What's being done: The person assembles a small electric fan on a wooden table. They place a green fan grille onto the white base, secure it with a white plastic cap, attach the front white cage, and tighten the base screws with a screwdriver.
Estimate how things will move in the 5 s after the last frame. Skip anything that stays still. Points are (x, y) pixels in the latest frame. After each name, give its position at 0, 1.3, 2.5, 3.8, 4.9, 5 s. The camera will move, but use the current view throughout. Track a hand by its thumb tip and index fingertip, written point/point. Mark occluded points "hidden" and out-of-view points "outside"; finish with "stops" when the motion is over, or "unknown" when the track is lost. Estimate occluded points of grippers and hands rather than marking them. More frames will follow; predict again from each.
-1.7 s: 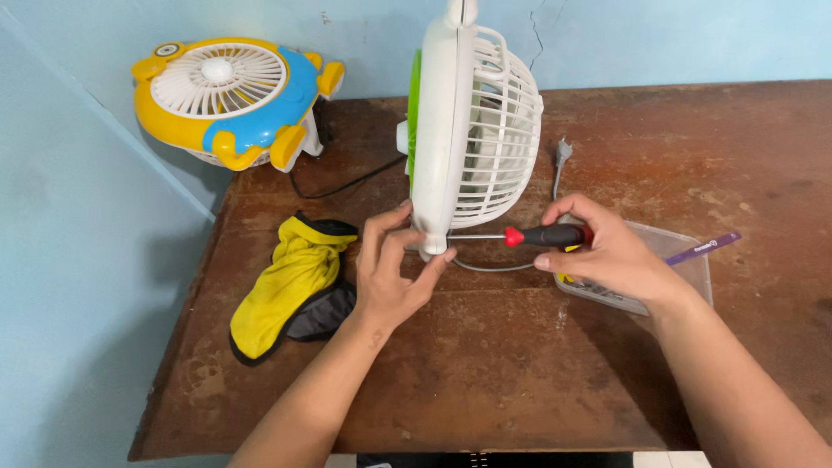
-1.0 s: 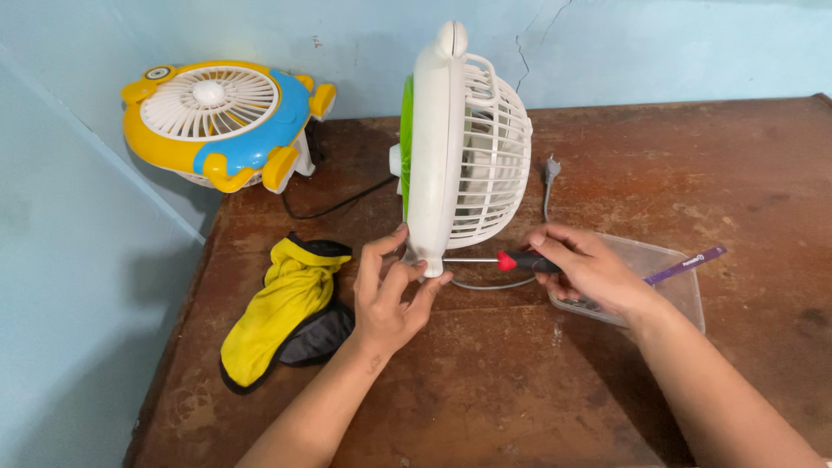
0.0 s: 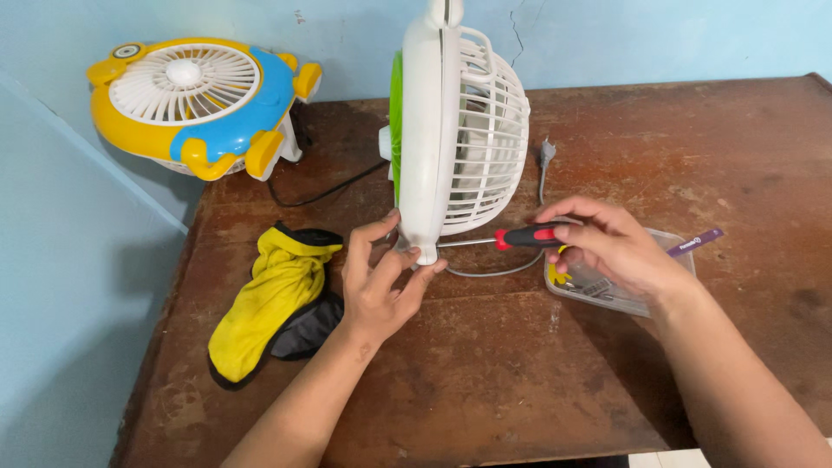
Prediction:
white fan with green grille: (455, 133) (454, 138) (454, 136) (459, 137) (450, 132) (436, 134)
red and black screwdriver: (515, 238) (521, 236) (521, 232) (511, 241) (581, 190) (598, 212)
left hand: (441, 261)/(413, 255) (438, 273)/(435, 258) (441, 267)/(437, 254) (437, 268)/(417, 252) (438, 222)/(390, 180) (433, 220)/(382, 184)
right hand: (560, 231)/(540, 221) (561, 223)/(543, 227) (553, 231)/(543, 218) (541, 218)/(516, 232) (626, 183)/(611, 176) (647, 183)/(632, 179)

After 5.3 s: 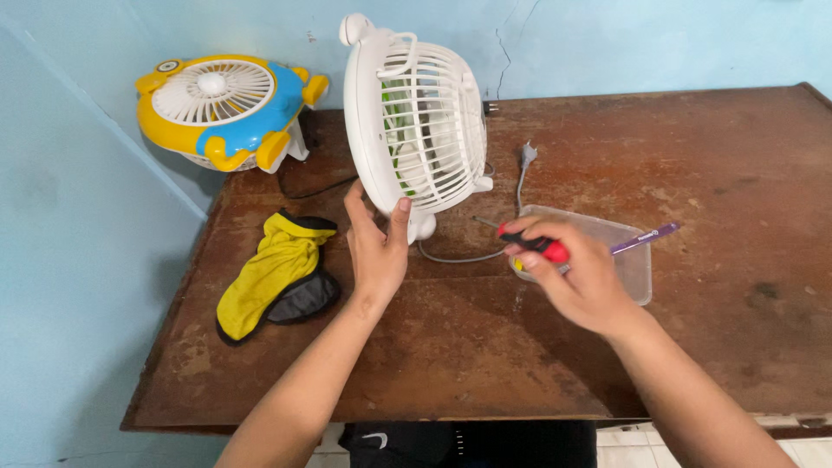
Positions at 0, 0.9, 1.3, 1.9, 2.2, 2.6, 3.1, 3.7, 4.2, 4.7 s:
white fan with green grille: (413, 126) (403, 159) (412, 183) (413, 181) (419, 180) stops
red and black screwdriver: (524, 239) (525, 247) (525, 244) (494, 234) (501, 233) (500, 233) (520, 246) (531, 267) (536, 272) (537, 272)
clear plastic container: (591, 255) (614, 260) (610, 250) stops
purple toothbrush: (630, 243) (630, 243) (630, 243) (630, 243) (630, 243) (630, 243) (630, 243) (630, 243) (630, 243) (717, 223)
left hand: (405, 200)/(366, 178) (406, 223)/(379, 214) (425, 245)/(402, 231) (443, 250)/(426, 233) (376, 239)/(392, 239) (371, 233)/(380, 236) (436, 274)/(447, 276) (530, 246)/(541, 259) (532, 255)/(537, 267) (533, 255)/(537, 266)
right hand: (525, 255)/(530, 236) (517, 282)/(512, 269) (513, 275)/(512, 263) (468, 281)/(467, 248) (478, 266)/(476, 238) (483, 262)/(479, 239) (490, 290)/(500, 260) (596, 244)/(588, 233) (594, 239)/(582, 225) (598, 240)/(590, 215)

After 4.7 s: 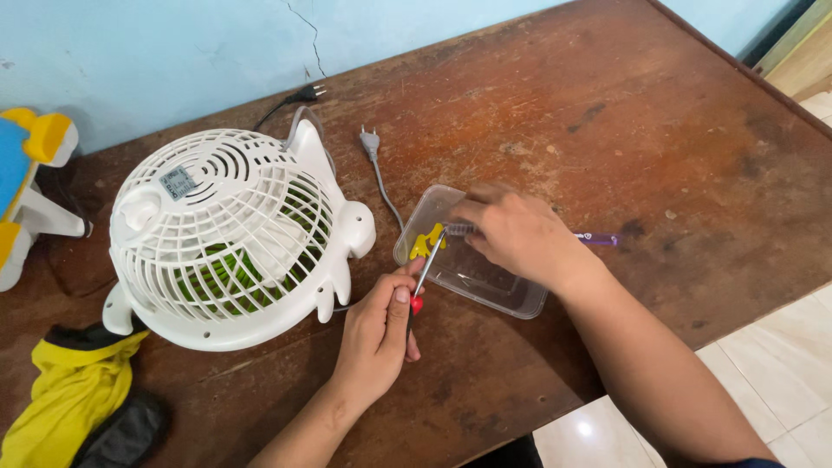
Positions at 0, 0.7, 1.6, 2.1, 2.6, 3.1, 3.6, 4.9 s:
red and black screwdriver: (415, 306) (401, 297) (401, 305) (399, 309) (398, 310) (385, 299) (383, 290) (412, 212)
purple toothbrush: (572, 238) (582, 292) stops
small metal screw: hidden hidden (444, 236) (448, 237) (447, 244) (402, 209) (349, 204) (347, 286)
left hand: (404, 289)/(415, 295) (396, 290)/(408, 287) (412, 308)/(409, 295) (415, 312)/(408, 295) (411, 316)/(400, 294) (400, 302)/(390, 289) (394, 294)/(369, 298) (297, 327)/(303, 307)
right hand: (471, 244)/(455, 218) (452, 273)/(439, 260) (462, 227)/(449, 222) (460, 232)/(448, 228) (455, 236)/(448, 233) (426, 304)/(425, 270) (408, 332)/(406, 289) (430, 198)/(423, 167)

